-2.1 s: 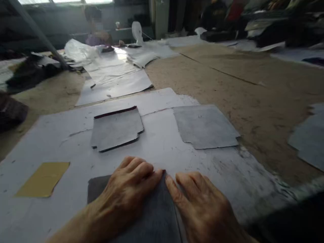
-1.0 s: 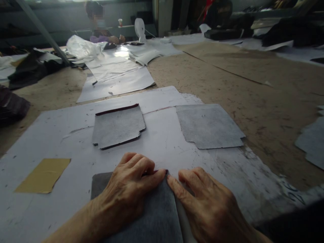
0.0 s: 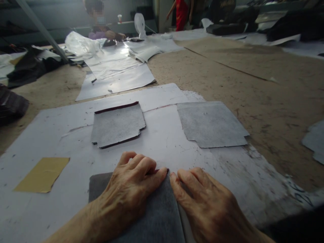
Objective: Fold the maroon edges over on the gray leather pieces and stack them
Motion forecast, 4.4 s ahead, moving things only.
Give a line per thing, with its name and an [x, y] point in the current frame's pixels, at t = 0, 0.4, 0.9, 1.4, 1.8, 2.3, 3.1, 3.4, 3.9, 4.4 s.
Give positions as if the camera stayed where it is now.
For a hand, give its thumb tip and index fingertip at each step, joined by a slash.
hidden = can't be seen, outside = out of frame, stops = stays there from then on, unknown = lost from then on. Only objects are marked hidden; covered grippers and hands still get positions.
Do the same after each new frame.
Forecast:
gray leather piece with maroon edge: [138, 215] [138, 215] [137, 218] [129, 223] [129, 224] [124, 220] [132, 176] [127, 187] [116, 215] [113, 209]
left hand: [152, 176]/[170, 170] [151, 174]/[168, 169] [144, 171]/[155, 170] [129, 187]/[143, 175] [131, 187]/[143, 178] [125, 183]/[140, 175] [120, 180]/[124, 177] [119, 185]/[124, 178] [90, 183]/[107, 182] [79, 175]/[95, 171]
right hand: [189, 193]/[170, 182] [192, 188]/[176, 171] [189, 186]/[169, 171] [181, 191]/[159, 177] [182, 175]/[167, 173] [154, 187]/[142, 178] unknown

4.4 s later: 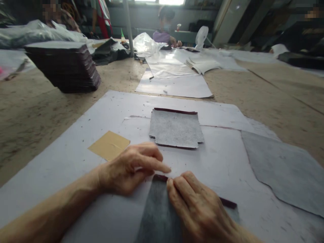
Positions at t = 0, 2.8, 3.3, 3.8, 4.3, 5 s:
gray leather piece with maroon edge: [188, 224] [163, 195] [177, 181] [194, 165] [174, 134] [178, 132]
right hand: [183, 198]/[168, 194] [184, 188]/[188, 200] [254, 186]/[245, 193] [261, 134]/[262, 156] [198, 111]/[200, 117] [206, 115]/[206, 113]

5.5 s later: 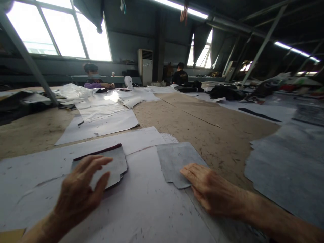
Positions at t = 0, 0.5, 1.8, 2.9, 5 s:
gray leather piece with maroon edge: [181, 163] [182, 158] [190, 152] [171, 151] hidden
gray leather piece with maroon edge: hidden hidden [185, 168] [185, 168] [185, 159]
left hand: [107, 173]/[109, 161] [164, 183]/[171, 171] [167, 165]/[166, 154] [167, 166]/[173, 166] unknown
right hand: [198, 189]/[180, 175] [189, 173]/[187, 181] [201, 143]/[204, 148] [193, 145]/[194, 144] [190, 140]/[191, 141]

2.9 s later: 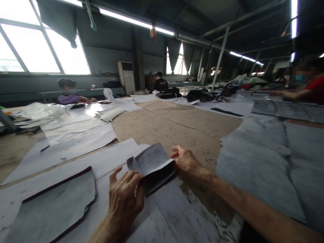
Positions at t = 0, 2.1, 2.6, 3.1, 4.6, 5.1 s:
gray leather piece with maroon edge: [151, 162] hidden hidden outside outside outside
gray leather piece with maroon edge: [159, 180] [162, 168] stops
right hand: [169, 153]/[170, 151] [165, 148]/[167, 149] [170, 148]/[170, 142] outside outside outside

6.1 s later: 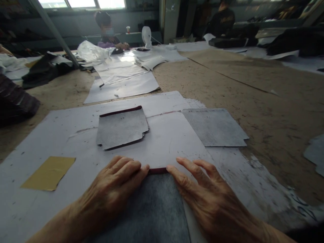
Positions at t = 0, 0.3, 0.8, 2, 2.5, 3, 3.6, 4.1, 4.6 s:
gray leather piece with maroon edge: [142, 215] [141, 212] [141, 211] [129, 204] [130, 199] [128, 198] [131, 199] [130, 203] [122, 179]
left hand: [137, 177]/[152, 168] [141, 178]/[152, 169] [141, 179]/[152, 171] [100, 172]/[119, 170] [106, 179]/[118, 180] [94, 162]/[104, 161] [90, 165]/[103, 166] [96, 163]/[107, 162] [106, 163]/[108, 171]
right hand: [192, 190]/[170, 176] [189, 187]/[165, 175] [173, 171]/[160, 167] [148, 177]/[135, 171] [124, 180]/[121, 180] [127, 177]/[107, 169] [127, 179]/[104, 170] [127, 168]/[120, 164] [138, 161]/[138, 168]

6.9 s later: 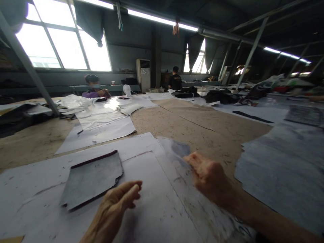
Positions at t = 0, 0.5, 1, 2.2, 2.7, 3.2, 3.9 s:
gray leather piece with maroon edge: [177, 154] outside outside outside outside outside outside
left hand: [136, 185]/[140, 184] [126, 211]/[131, 197] [126, 211]/[132, 202] [122, 217]/[136, 204] [99, 232]/[115, 213] [101, 234]/[117, 220] outside/[96, 223]

